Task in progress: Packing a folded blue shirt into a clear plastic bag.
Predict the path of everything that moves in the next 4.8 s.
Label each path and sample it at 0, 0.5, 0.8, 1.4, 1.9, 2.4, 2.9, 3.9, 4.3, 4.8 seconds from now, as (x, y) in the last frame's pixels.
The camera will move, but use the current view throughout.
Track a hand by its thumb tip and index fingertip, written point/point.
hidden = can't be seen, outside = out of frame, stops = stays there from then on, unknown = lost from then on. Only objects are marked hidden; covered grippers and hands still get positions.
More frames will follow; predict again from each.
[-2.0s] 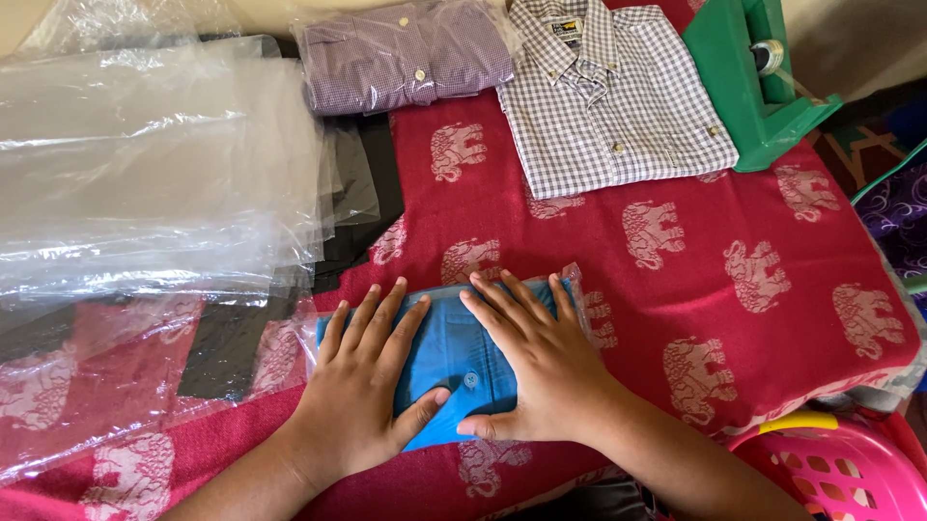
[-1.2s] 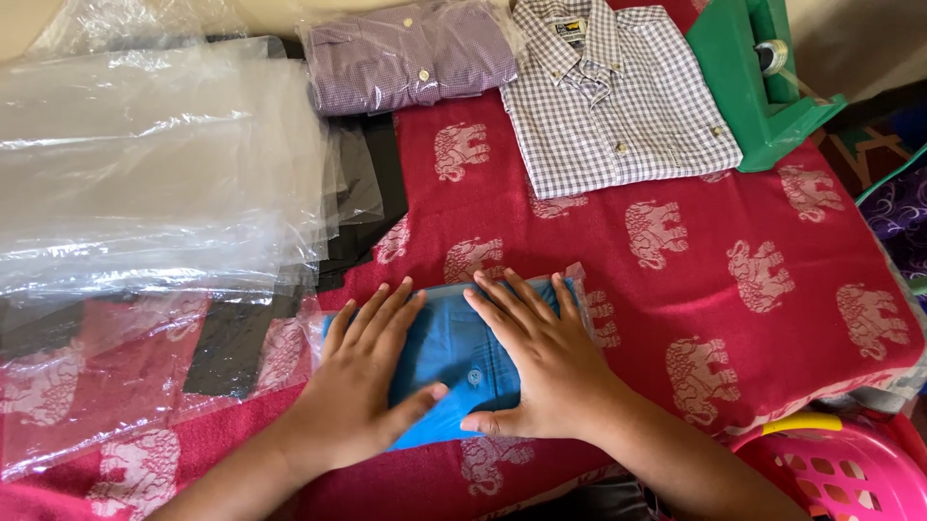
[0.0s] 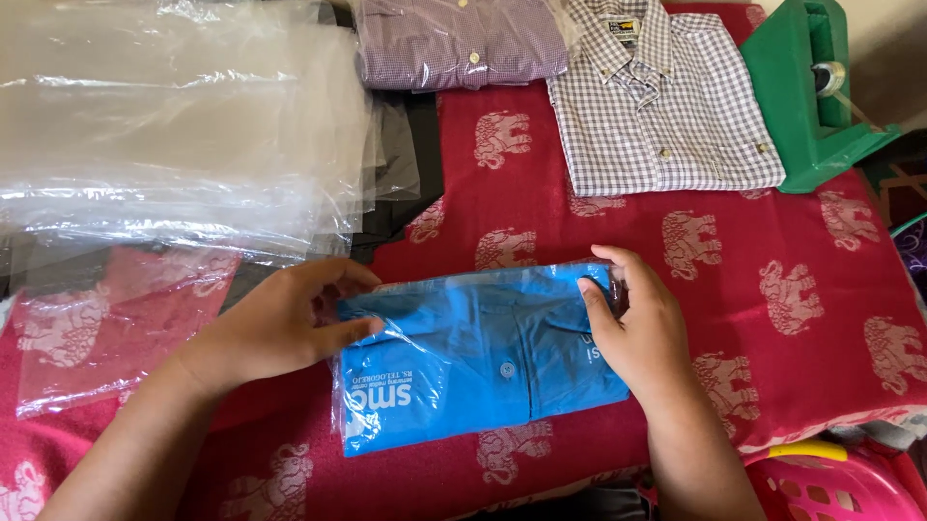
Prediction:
left hand: (368, 330)/(372, 294) (364, 308)/(357, 278) (356, 371)/(334, 384) (358, 395)/(350, 399) (354, 380)/(340, 393) (349, 345)/(353, 326) (354, 348)/(363, 326) (373, 374)/(365, 324) (372, 377)/(373, 362) (369, 377)/(374, 356)
right hand: (583, 287)/(594, 248) (584, 285)/(593, 252) (558, 277)/(559, 230) (381, 291)/(386, 286) (378, 282)/(393, 285) (379, 295)/(388, 282) (378, 303)/(385, 275) (372, 313)/(367, 285) (369, 306)/(366, 281) (366, 307)/(371, 294)

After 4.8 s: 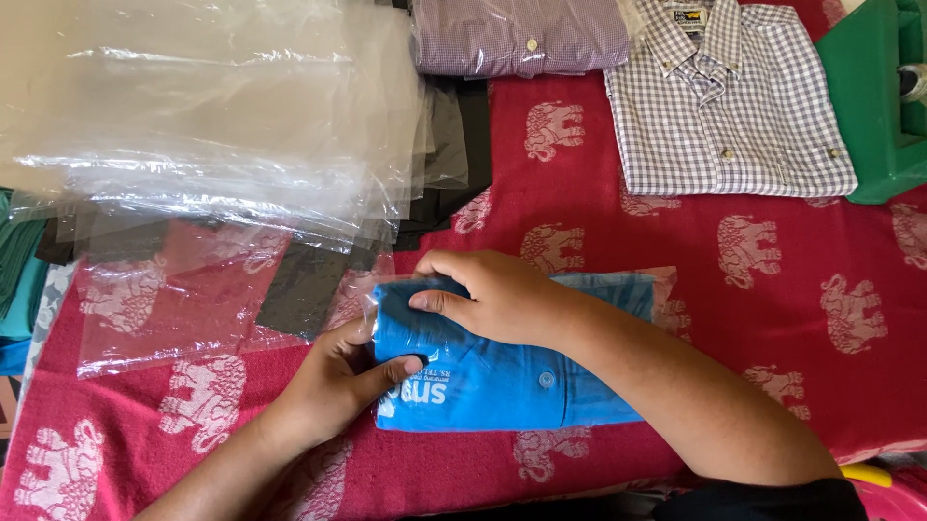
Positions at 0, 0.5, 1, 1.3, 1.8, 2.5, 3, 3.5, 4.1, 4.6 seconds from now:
blue shirt in clear plastic bag: (516, 352) (517, 352) (507, 358) (515, 363) (530, 439) (520, 446) (526, 405) (523, 410) (518, 402) (513, 387)
left hand: (414, 372)/(419, 351) (389, 340)/(394, 321) (379, 332)/(387, 329) (380, 355)/(387, 337) (373, 518)/outside outside/(400, 517) (378, 411)/(375, 413) (330, 398)/(320, 355) (527, 457)/(505, 340) (523, 441)/(501, 324)
right hand: (418, 303)/(421, 290) (503, 244)/(476, 200) (650, 315)/(658, 289) (661, 332)/(663, 311) outside/(687, 471) outside/(646, 509) (661, 415)/(670, 408) (686, 377)/(693, 348) (528, 463)/(550, 331) (528, 452)/(542, 316)

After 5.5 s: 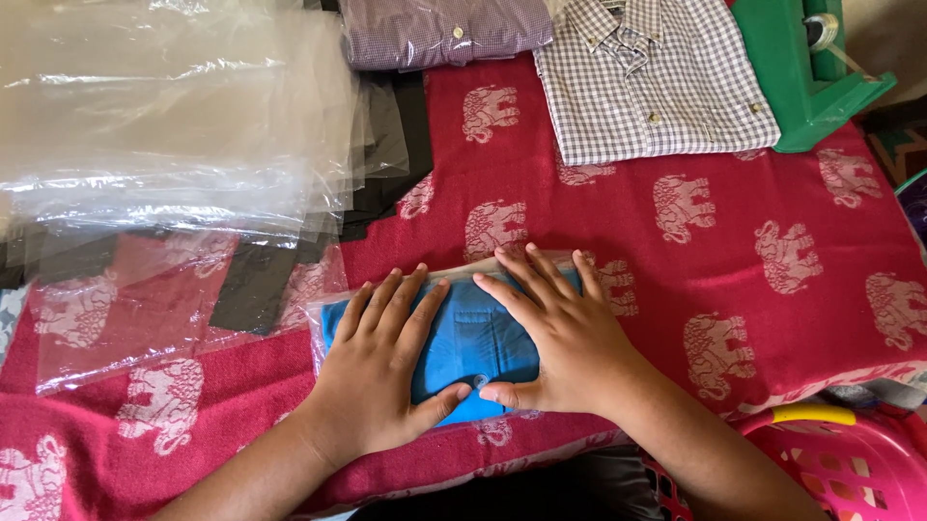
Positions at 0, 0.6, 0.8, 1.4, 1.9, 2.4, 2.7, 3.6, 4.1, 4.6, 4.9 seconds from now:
blue shirt in clear plastic bag: (461, 346) (462, 345) (462, 345) (461, 345) (466, 347) (467, 349) (453, 347) (455, 325) (460, 329) stops
left hand: (469, 387)/(439, 284) (469, 385)/(440, 283) (470, 385)/(441, 283) (469, 385)/(438, 284) (468, 390)/(436, 287) (452, 386)/(406, 267) (434, 393)/(408, 310) (496, 488)/(474, 437) (429, 414)/(433, 341) (455, 420)/(451, 332) (395, 324)/(379, 245)
right hand: (481, 395)/(480, 277) (480, 394)/(481, 279) (480, 396)/(482, 278) (483, 395)/(479, 277) (563, 292)/(562, 259) (565, 296)/(572, 295) (576, 386)/(579, 373) (571, 402)/(585, 391) (535, 374)/(546, 308) (516, 382)/(536, 291) (554, 416)/(590, 363)

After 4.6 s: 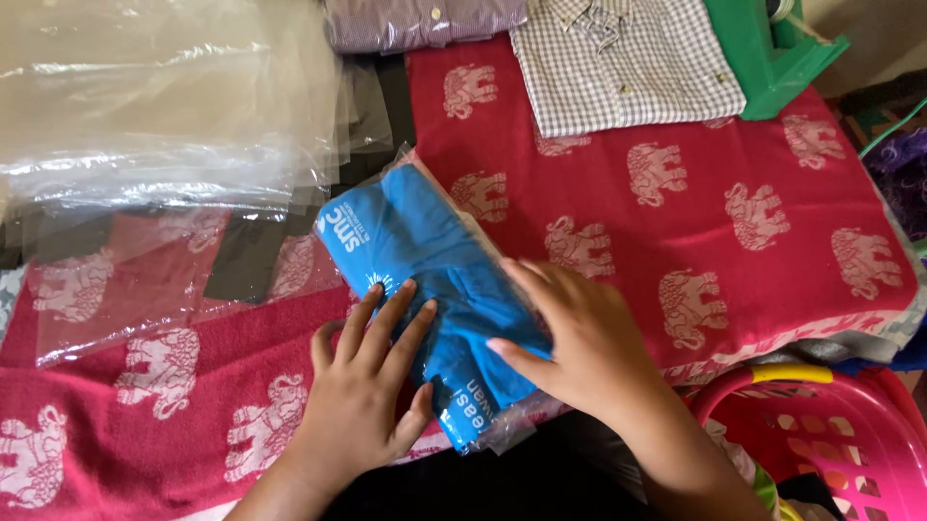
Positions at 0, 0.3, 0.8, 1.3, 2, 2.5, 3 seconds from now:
blue shirt in clear plastic bag: (437, 301) (441, 303) (443, 298) (452, 288) (444, 16) outside outside
left hand: (433, 386)/(427, 302) (374, 296)/(356, 221) (353, 246)/(333, 195) (345, 253)/(331, 226) (304, 18)/outside outside outside
right hand: (491, 348)/(507, 261) (529, 382)/(563, 333) (550, 305)/(563, 291) (557, 282)/(564, 242) outside outside outside

